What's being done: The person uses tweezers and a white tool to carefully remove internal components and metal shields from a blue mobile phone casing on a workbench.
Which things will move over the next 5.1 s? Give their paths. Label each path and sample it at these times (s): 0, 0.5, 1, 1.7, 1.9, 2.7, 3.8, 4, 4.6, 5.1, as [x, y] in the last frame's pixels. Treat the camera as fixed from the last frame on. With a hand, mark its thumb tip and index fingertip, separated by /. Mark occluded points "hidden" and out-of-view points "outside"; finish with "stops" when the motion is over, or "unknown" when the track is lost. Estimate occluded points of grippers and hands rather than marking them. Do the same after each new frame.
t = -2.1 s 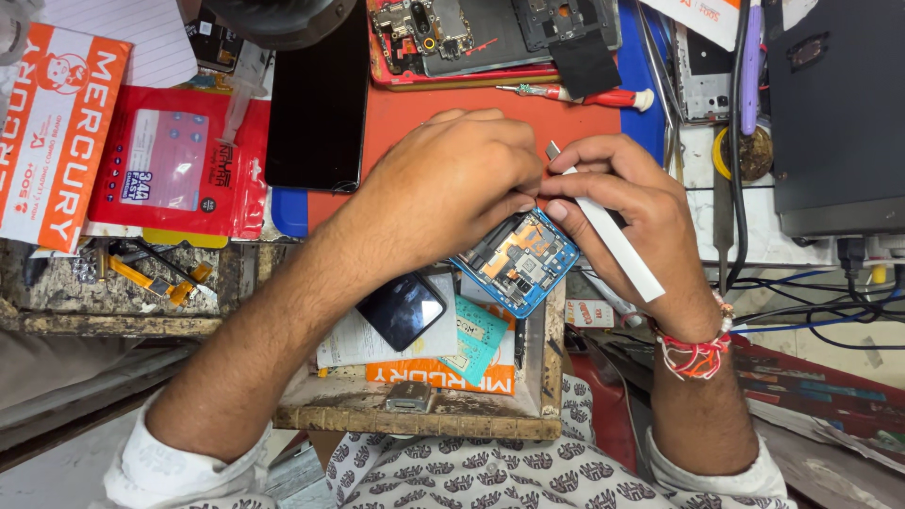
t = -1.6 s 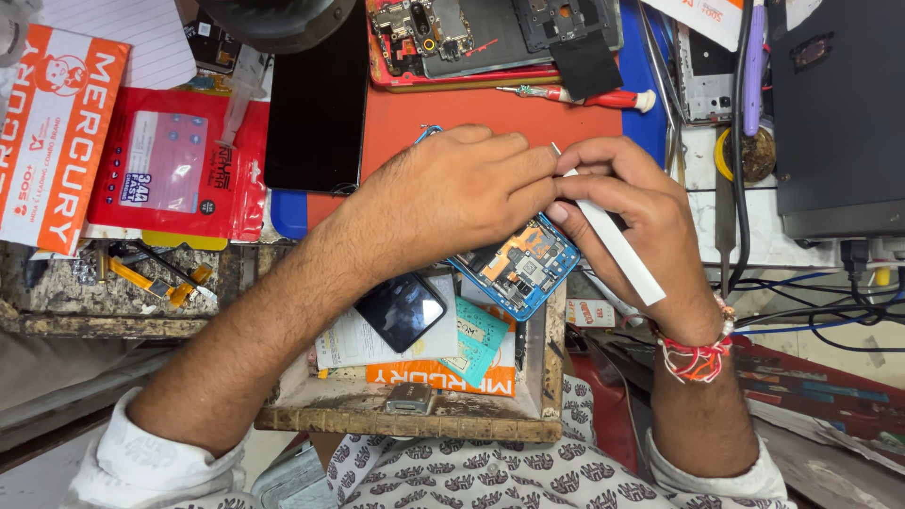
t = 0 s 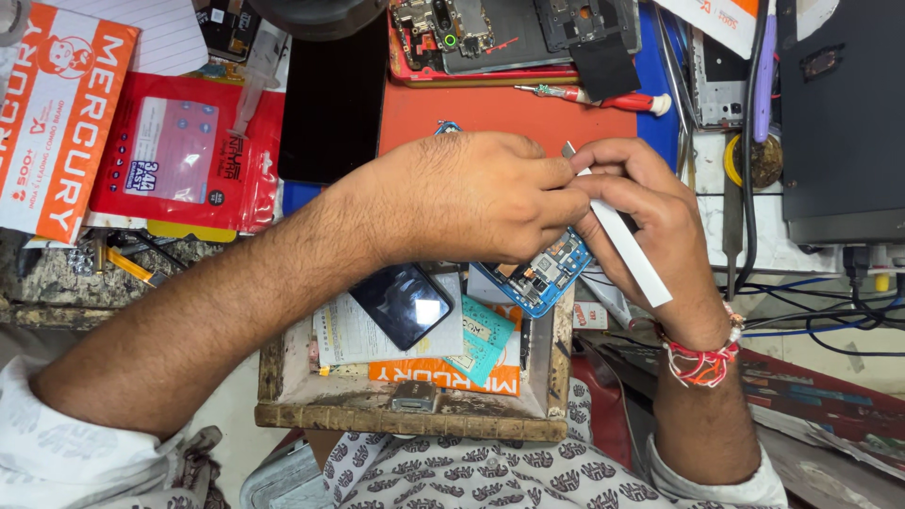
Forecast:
white craft knife: [618, 232] [618, 233] [618, 232] [623, 232] [616, 235] [572, 240] [631, 250] [627, 252] [618, 248] [619, 248]
opened blue phone casing: [518, 260] [517, 261] [518, 261] [510, 252] [504, 240] [486, 240] [497, 227] [498, 226] [504, 228] [509, 231]
left hand: [515, 259]/[503, 224] [513, 246]/[504, 219] [519, 245]/[510, 222] [514, 222]/[533, 201] [496, 213]/[504, 193] [505, 313]/[492, 184] [531, 281]/[504, 190] [535, 282]/[510, 202] [509, 246]/[506, 191] [498, 222]/[512, 192]
right hand: [569, 211]/[569, 188] [571, 211]/[569, 189] [572, 211]/[568, 189] [565, 210]/[568, 187] [559, 209]/[550, 187] [522, 216]/[538, 187] [582, 199]/[589, 186] [578, 206]/[585, 188] [578, 202]/[584, 193] [578, 205]/[585, 197]

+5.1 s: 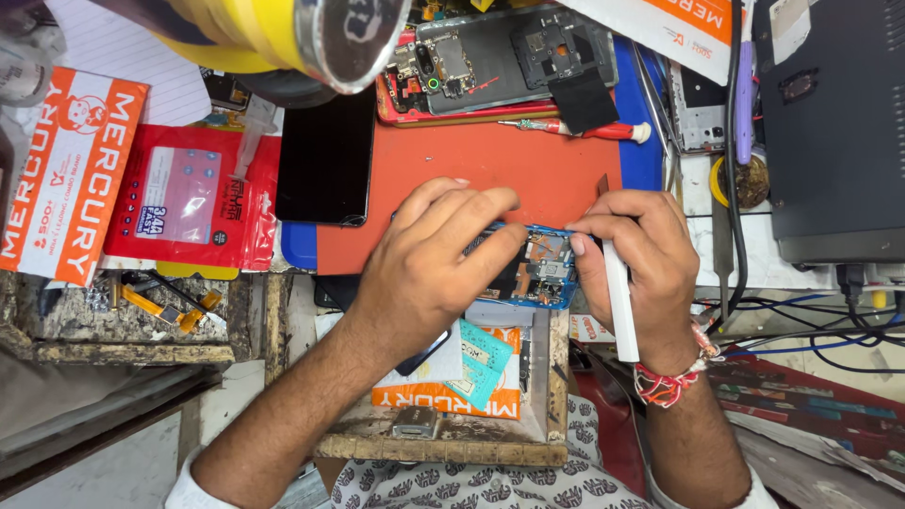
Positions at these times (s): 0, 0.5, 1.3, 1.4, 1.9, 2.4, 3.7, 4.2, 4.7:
white craft knife: [617, 277] [615, 279] [614, 278] [614, 278] [638, 275] [675, 276] [595, 345] stops
right hand: [576, 235]/[582, 227] [576, 235]/[581, 228] [575, 236]/[579, 229] [575, 236]/[579, 230] [591, 231]/[599, 212] [592, 245]/[601, 228] [550, 269]/[545, 257] [551, 275]/[544, 262] [549, 275]/[545, 267]

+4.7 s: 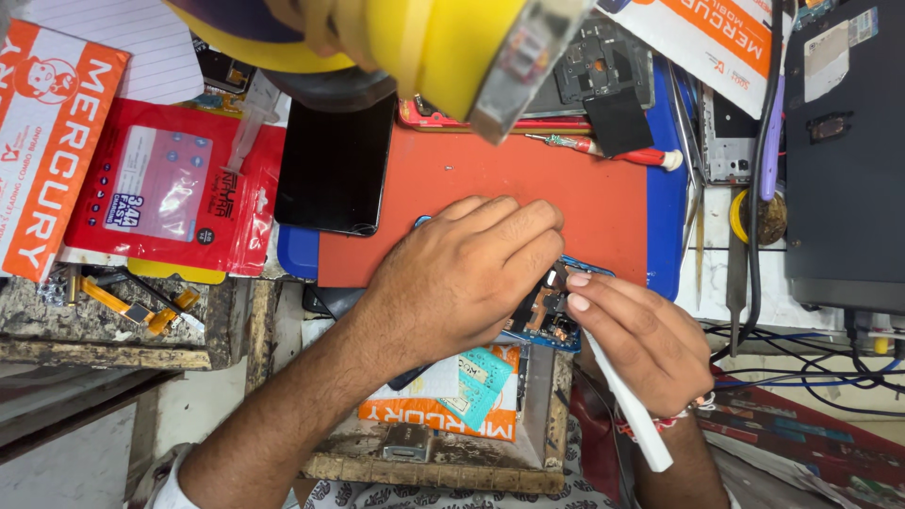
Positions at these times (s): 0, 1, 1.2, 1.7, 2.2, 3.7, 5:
white craft knife: [617, 385] [706, 309] [703, 303] [712, 253] [697, 206] [657, 370] [704, 328]
right hand: [575, 297]/[573, 289] [606, 278]/[620, 269] [603, 276]/[614, 265] [609, 258]/[608, 243] [612, 244]/[606, 228] [587, 296]/[601, 288] [615, 280]/[630, 274]

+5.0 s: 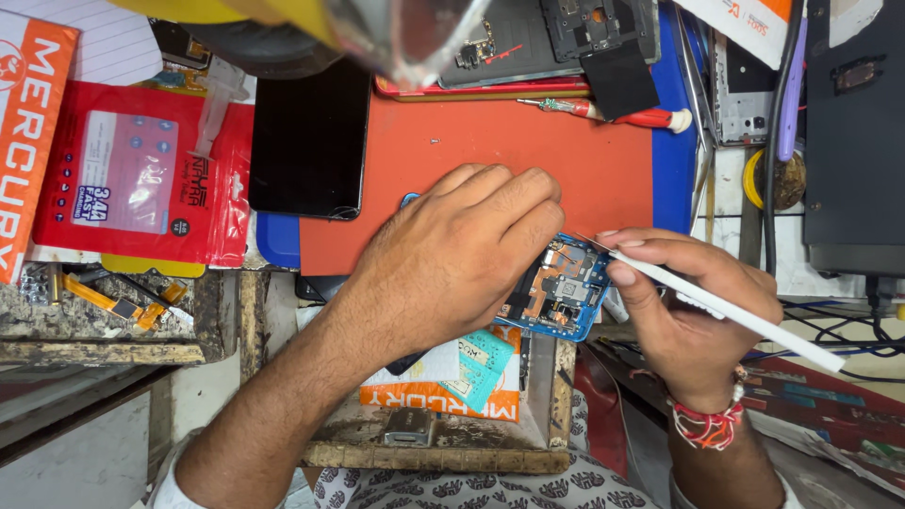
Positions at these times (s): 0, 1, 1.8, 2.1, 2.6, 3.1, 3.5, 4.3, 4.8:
white craft knife: [713, 303] [746, 258] [719, 261] [724, 256] [723, 254] [724, 255] [721, 264] [728, 193] [703, 300]
left hand: [521, 254]/[539, 230] [520, 239]/[542, 213] [538, 238]/[546, 212] [533, 238]/[545, 211] [527, 243]/[547, 217] [523, 249]/[558, 234] [530, 253]/[557, 239] [526, 247]/[559, 226] [520, 246]/[552, 223]
right hand: [616, 254]/[632, 247] [643, 215]/[623, 214] [610, 236]/[616, 221] [613, 237]/[620, 218] [614, 236]/[621, 218] [613, 236]/[620, 218] [610, 239]/[616, 223] [613, 221]/[614, 210] [599, 255]/[598, 240]

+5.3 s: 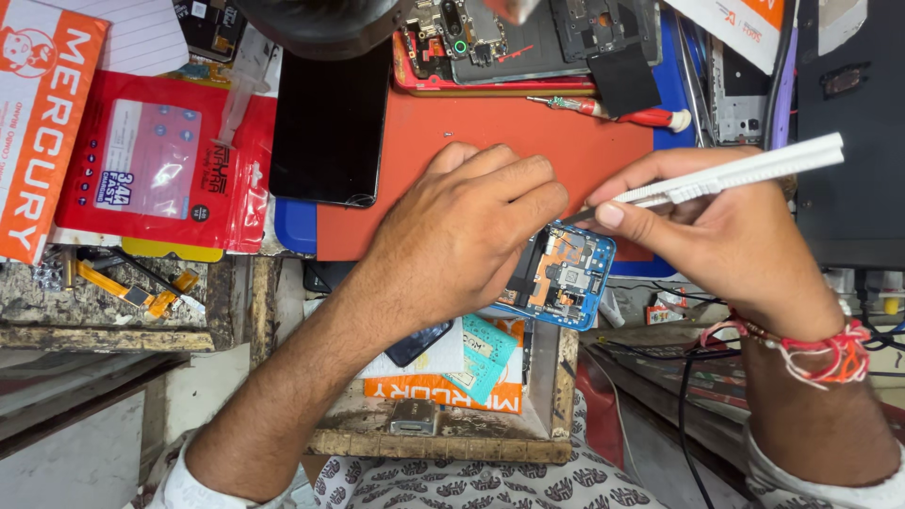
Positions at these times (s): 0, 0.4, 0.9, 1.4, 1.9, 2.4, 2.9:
white craft knife: [710, 180] [680, 296] [709, 235] [709, 177] [698, 289] [708, 171] [714, 184]
right hand: [607, 215]/[609, 200] [594, 241]/[592, 226] [598, 231]/[600, 216] [604, 216]/[603, 204] [598, 247]/[595, 229] [605, 218]/[602, 208] [606, 222]/[603, 206]

